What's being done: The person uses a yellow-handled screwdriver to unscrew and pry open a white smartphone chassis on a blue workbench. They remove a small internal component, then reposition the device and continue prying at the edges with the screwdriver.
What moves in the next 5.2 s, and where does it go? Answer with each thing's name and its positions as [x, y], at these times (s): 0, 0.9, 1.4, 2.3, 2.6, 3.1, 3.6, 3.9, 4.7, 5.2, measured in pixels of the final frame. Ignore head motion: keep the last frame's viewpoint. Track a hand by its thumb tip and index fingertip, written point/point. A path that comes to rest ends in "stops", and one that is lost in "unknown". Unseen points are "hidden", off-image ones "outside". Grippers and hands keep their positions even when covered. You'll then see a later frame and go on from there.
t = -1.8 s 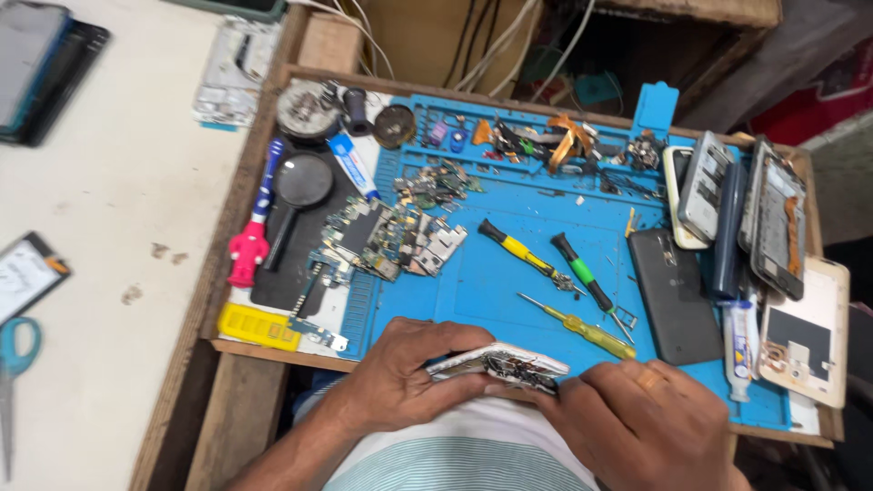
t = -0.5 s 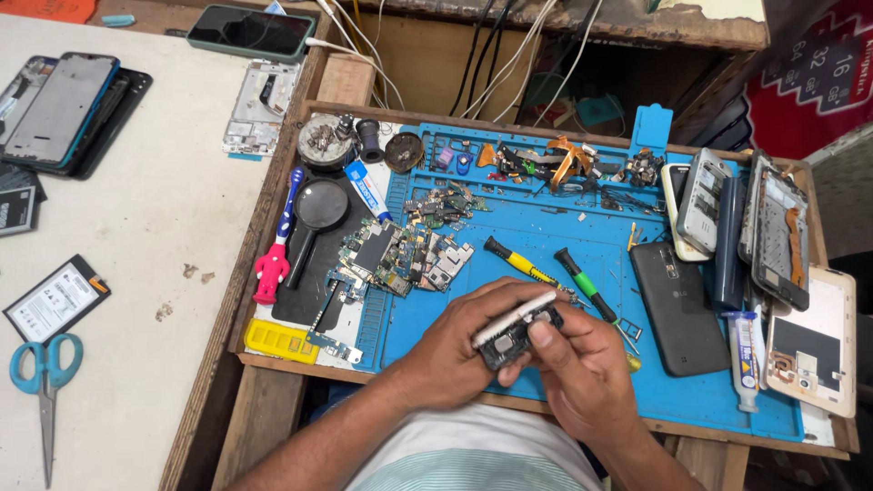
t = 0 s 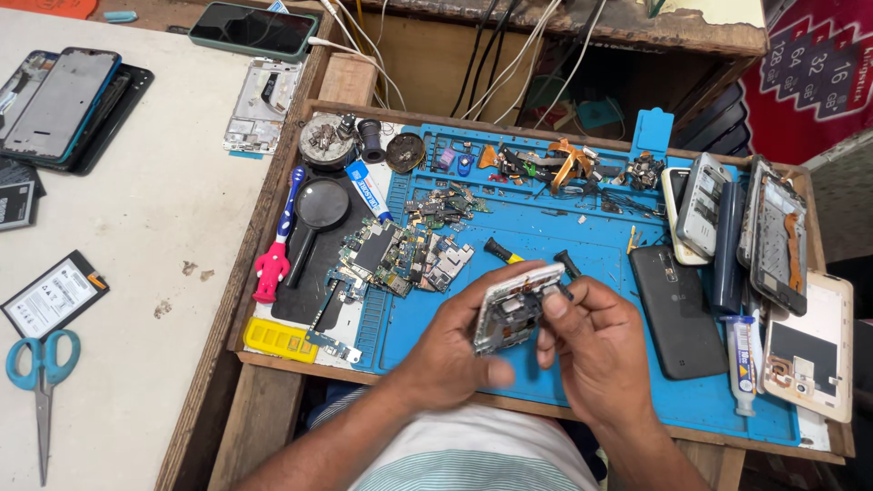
white smartphone chassis: [516, 310] [512, 313] [517, 343] [512, 390] [507, 383] [483, 335] [484, 328] [488, 329] [493, 338] [496, 339]
yellow and black screwdriver: [521, 263] [521, 263] [521, 263] [521, 263] [521, 263] [521, 263] [521, 263] [521, 263] [603, 252] [568, 266]
translucent yellow tester screwdriver: hidden hidden hidden hidden hidden [573, 331] [589, 315] [610, 292] [557, 302] [557, 302]
small black phone speaker module: [535, 300] [515, 321] [538, 326] [548, 332] [542, 326] [511, 299] [512, 299] [513, 300] stops
left hand: [524, 353]/[550, 281] [520, 333]/[535, 289] [537, 377]/[545, 313] [538, 381]/[552, 326] [533, 373]/[543, 325] [505, 335]/[490, 257] [508, 337]/[503, 287] [513, 345]/[505, 287] [522, 350]/[508, 288] [528, 348]/[509, 287]
right hand: [554, 303]/[552, 316] [541, 327]/[539, 290] [543, 344]/[562, 297] [553, 308]/[553, 320] [554, 305]/[549, 317] [566, 346]/[584, 317] [588, 327]/[594, 305] [610, 301]/[620, 281] [594, 265]/[615, 245] [568, 279]/[615, 225]

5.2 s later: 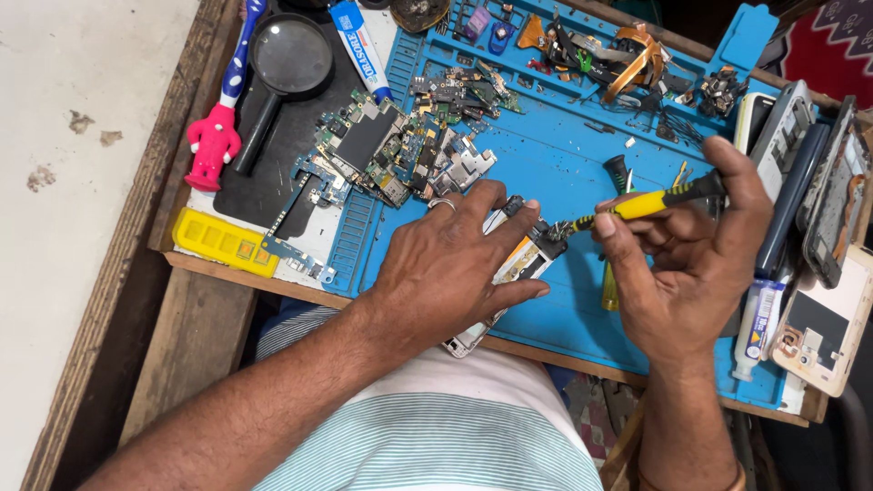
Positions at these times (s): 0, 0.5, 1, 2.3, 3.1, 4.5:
yellow and black screwdriver: [633, 207] [629, 208] [610, 223] [615, 206] [625, 201] [659, 201]
right hand: [614, 218]/[711, 158] [613, 216]/[711, 158] [575, 225]/[673, 177] [591, 214]/[671, 161] [598, 211]/[684, 151] [633, 204]/[726, 140]

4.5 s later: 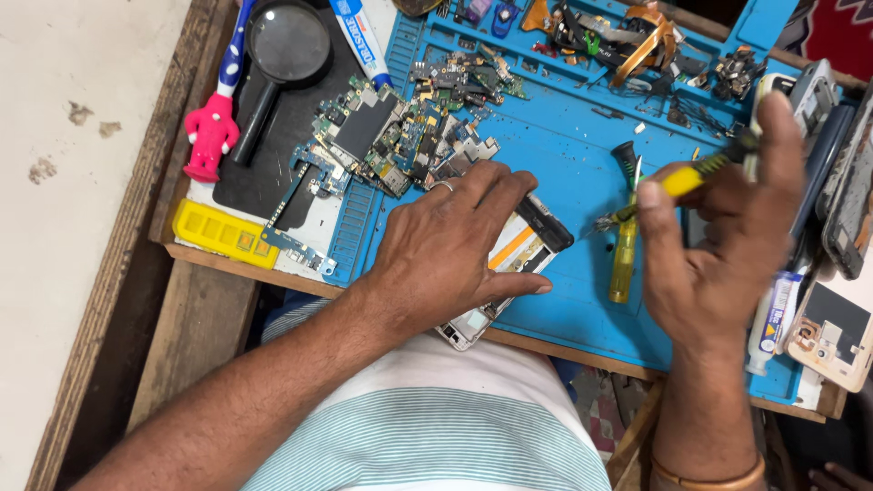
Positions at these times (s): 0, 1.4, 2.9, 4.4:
white smartphone chassis: [505, 269] [481, 315] [494, 242] hidden
yellow and black screwdriver: [671, 184] [589, 163] stops
small black phone speaker module: [546, 224] [572, 294] [632, 218] [545, 229]
left hand: [547, 297]/[524, 185] [521, 288]/[544, 268] [513, 236]/[512, 195] [537, 228]/[551, 186]
right hand: [643, 188]/[745, 117] [553, 272]/[580, 282] [634, 227]/[647, 208] [551, 248]/[562, 194]

